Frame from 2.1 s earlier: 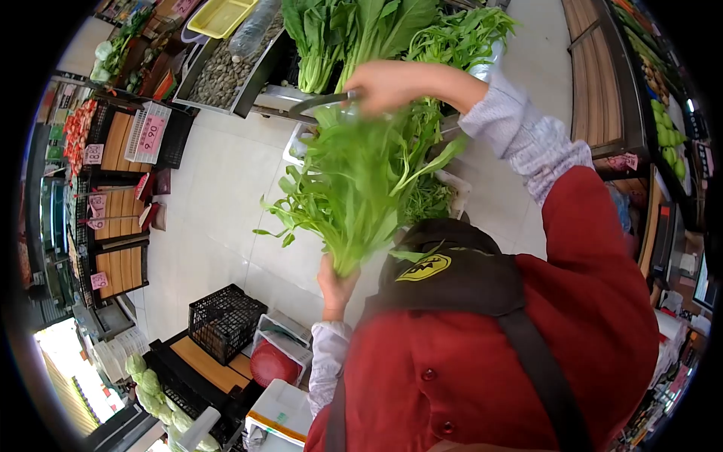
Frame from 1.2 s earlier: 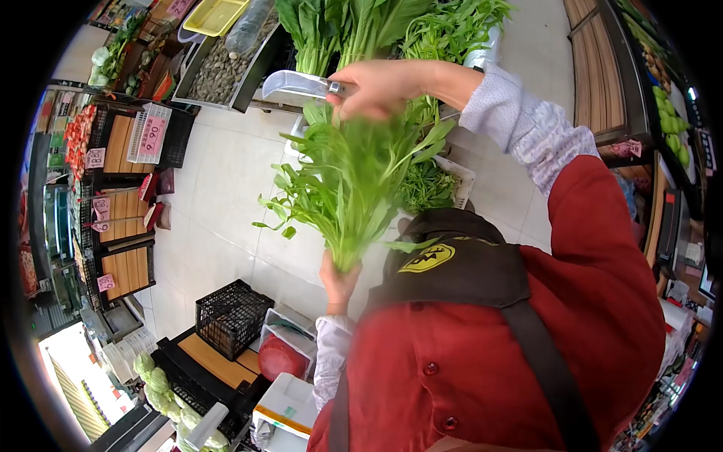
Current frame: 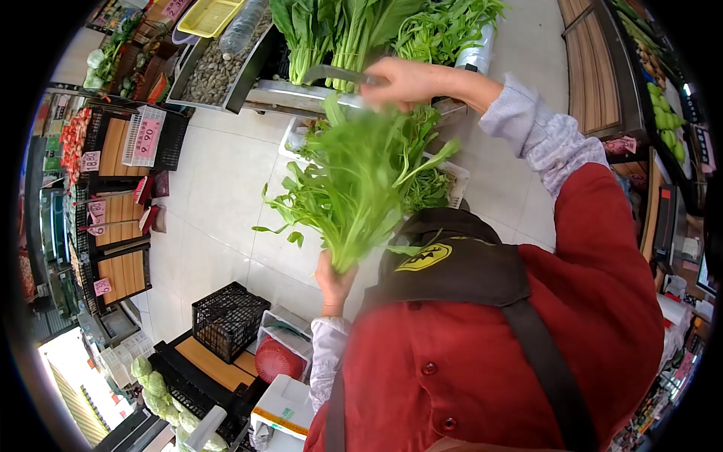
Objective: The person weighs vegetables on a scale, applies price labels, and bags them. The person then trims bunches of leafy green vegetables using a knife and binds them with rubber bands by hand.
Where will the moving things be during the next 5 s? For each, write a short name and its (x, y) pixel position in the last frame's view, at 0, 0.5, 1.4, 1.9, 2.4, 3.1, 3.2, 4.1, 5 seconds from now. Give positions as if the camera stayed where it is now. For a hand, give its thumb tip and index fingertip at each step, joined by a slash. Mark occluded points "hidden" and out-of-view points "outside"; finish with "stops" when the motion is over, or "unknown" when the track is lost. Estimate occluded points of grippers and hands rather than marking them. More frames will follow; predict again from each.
curved knife: (342, 75) (349, 84) (370, 102) (373, 87) (375, 85) (428, 72) (432, 97) (437, 114) (426, 159)
small bunch of water spinach: (350, 192) (353, 193) (354, 193) (356, 190) (352, 182) (333, 174) (327, 174) (287, 172) (228, 30)
left hand: (353, 262)/(338, 245) (352, 263)/(336, 244) (352, 260)/(334, 243) (352, 257)/(335, 240) (350, 255)/(335, 242) (344, 250)/(328, 238) (342, 249)/(326, 238) (313, 233)/(311, 221) (278, 114)/(259, 103)
right hand: (371, 101)/(374, 99) (382, 109)/(384, 102) (405, 128)/(399, 117) (400, 105)/(400, 99) (403, 100)/(404, 93) (440, 106)/(441, 106) (445, 125)/(444, 122) (440, 134)/(438, 133) (437, 175)/(442, 165)

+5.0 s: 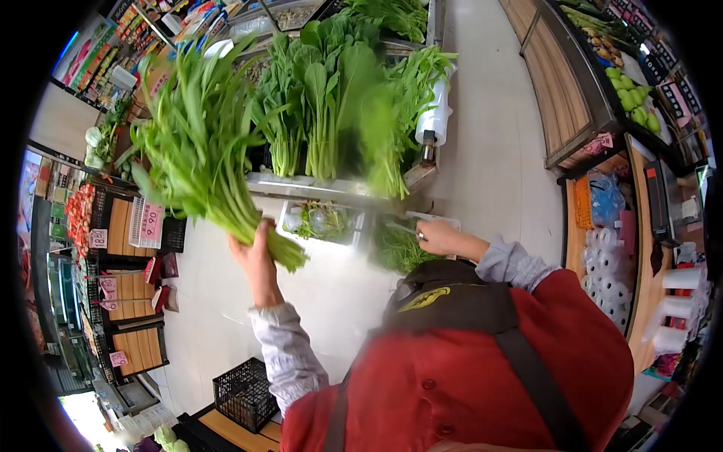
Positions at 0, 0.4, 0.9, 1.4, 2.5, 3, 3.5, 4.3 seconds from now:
curved knife: (404, 229) (419, 232) (414, 212) (416, 211) (432, 195) (426, 188) hidden hidden
small bunch of water spinach: (209, 158) (337, 50) (361, 82) (370, 88) (367, 102) stops
left hand: (265, 221)/(248, 211) (345, 115)/(328, 106) (364, 134)/(342, 117) (374, 132)/(350, 122) (402, 159)/(373, 162) (392, 150)/(389, 152) (393, 147)/(391, 154) (380, 144)/(383, 157)
right hand: (417, 241)/(420, 231) (426, 249)/(434, 243) (429, 228)/(429, 225) (430, 226)/(427, 222) (440, 205)/(437, 200) (432, 199)/(431, 188) (394, 178)/(402, 171) (376, 162)/(402, 155)

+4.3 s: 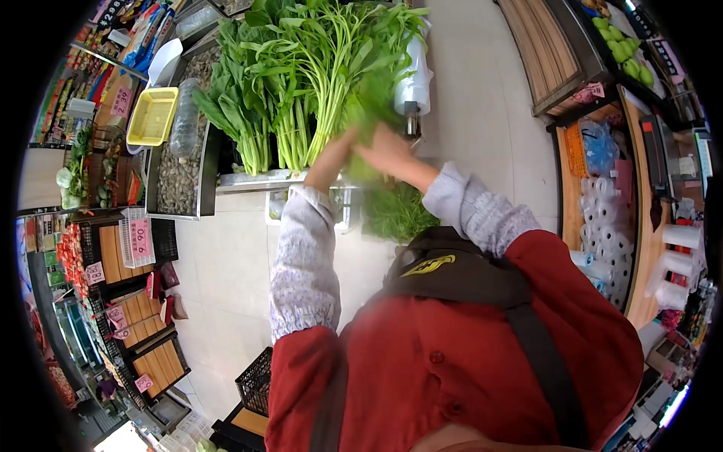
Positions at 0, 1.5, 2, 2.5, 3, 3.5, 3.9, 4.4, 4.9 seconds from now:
small bunch of water spinach: (332, 81) (274, 68) (354, 38) (341, 46) (342, 72) (344, 77) stops
large bunch of water spinach: (375, 96) outside outside outside (453, 10) (339, 187) (358, 256) (362, 278) (361, 280)
left hand: (355, 126)/(361, 138) (288, 95)/(289, 96) (370, 76)/(347, 78) (349, 90)/(331, 96) (348, 106)/(323, 107) (334, 258)/(339, 203) (362, 249)/(360, 232) (360, 260)/(363, 243) (365, 262)/(367, 246)
right hand: (354, 146)/(382, 131) outside unknown

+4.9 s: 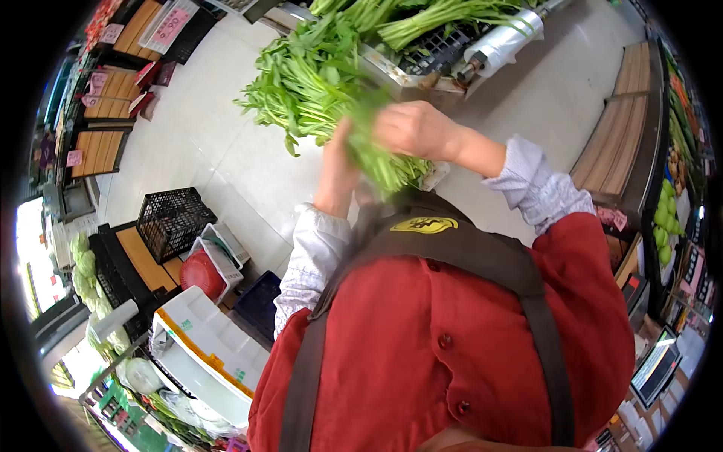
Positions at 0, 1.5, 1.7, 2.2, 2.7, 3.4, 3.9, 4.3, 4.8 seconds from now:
curved knife: hidden (328, 37) outside hidden hidden hidden hidden hidden hidden
large bunch of water spinach: (333, 107) (280, 88) (269, 118) (255, 120) (253, 106) (284, 112) (290, 109) (293, 108) (311, 68)
left hand: (344, 118)/(355, 112) (310, 113)/(309, 107) (299, 127)/(306, 119) (284, 133)/(290, 122) (293, 117)/(294, 107) (334, 121)/(333, 110) (340, 119)/(335, 104) (340, 115)/(337, 102) (359, 98)/(346, 79)
right hand: (385, 140)/(388, 135) (353, 79)/(348, 67) outside outside (354, 135)/(340, 129) (373, 152)/(371, 147) (372, 145)/(372, 141) (371, 143)/(371, 138) (381, 136)/(379, 81)

